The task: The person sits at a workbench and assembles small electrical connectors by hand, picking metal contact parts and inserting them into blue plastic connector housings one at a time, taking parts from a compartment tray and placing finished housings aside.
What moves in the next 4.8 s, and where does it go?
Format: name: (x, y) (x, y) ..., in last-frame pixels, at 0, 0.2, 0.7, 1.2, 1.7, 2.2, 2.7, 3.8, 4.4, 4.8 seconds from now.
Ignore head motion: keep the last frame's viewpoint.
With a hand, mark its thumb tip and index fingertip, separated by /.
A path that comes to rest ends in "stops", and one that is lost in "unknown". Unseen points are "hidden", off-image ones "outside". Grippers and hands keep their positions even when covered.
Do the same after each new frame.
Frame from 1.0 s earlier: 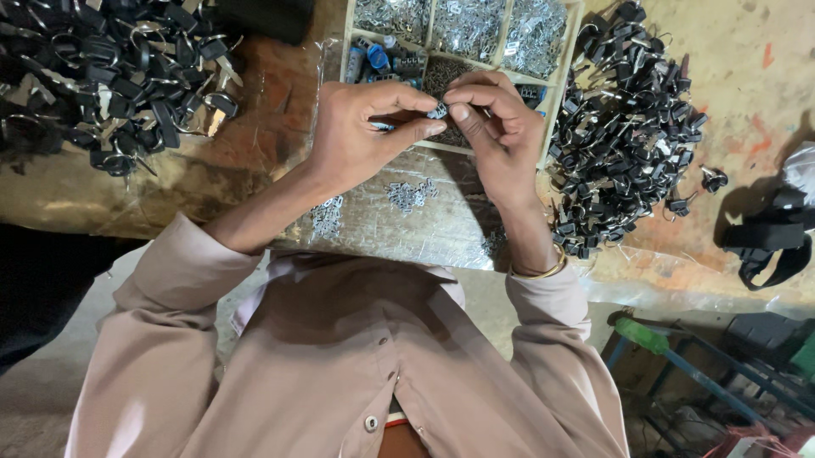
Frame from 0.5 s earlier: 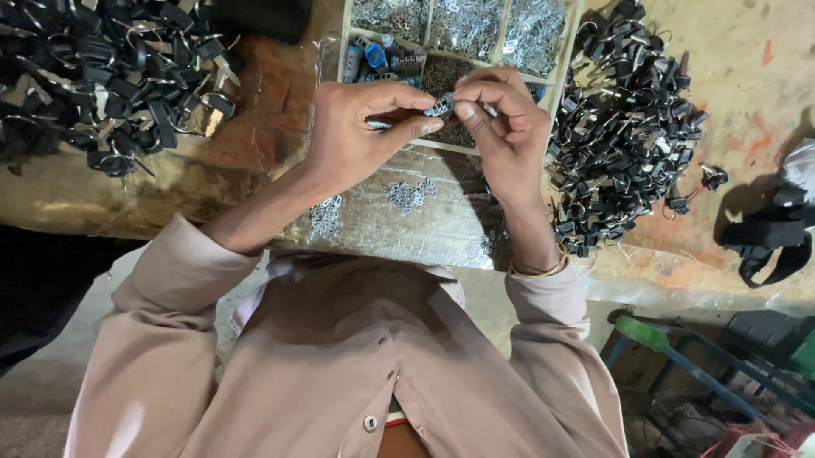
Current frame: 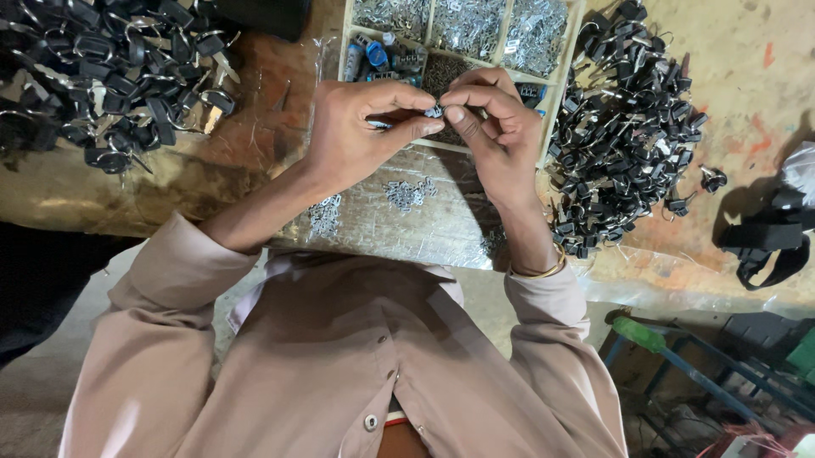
right hand: (446, 115)/(445, 99) (448, 115)/(447, 101) (445, 118)/(442, 107) (456, 122)/(462, 106) (467, 97)/(470, 94) (459, 104)/(458, 97) (451, 108)/(453, 98) (455, 121)/(451, 100) (450, 120)/(444, 104) (486, 99)/(474, 76)

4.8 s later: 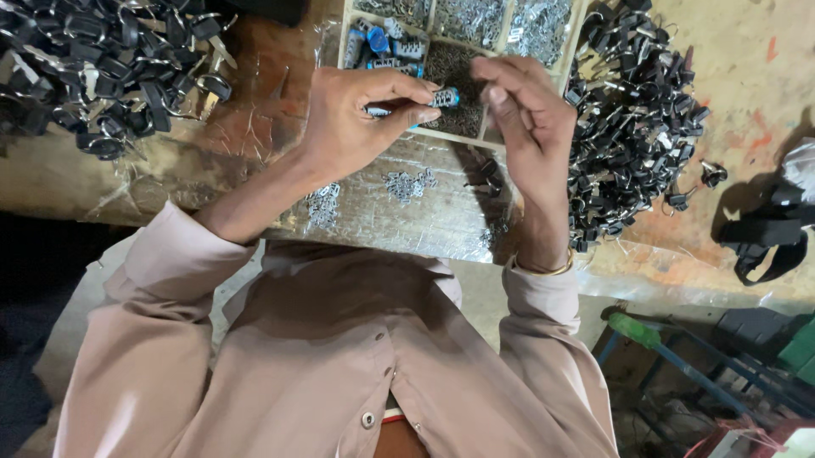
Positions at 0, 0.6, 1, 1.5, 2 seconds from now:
right hand: (489, 88)/(477, 64) (478, 94)/(483, 82) (451, 108)/(447, 94) (461, 115)/(450, 89) (483, 201)/(498, 184)

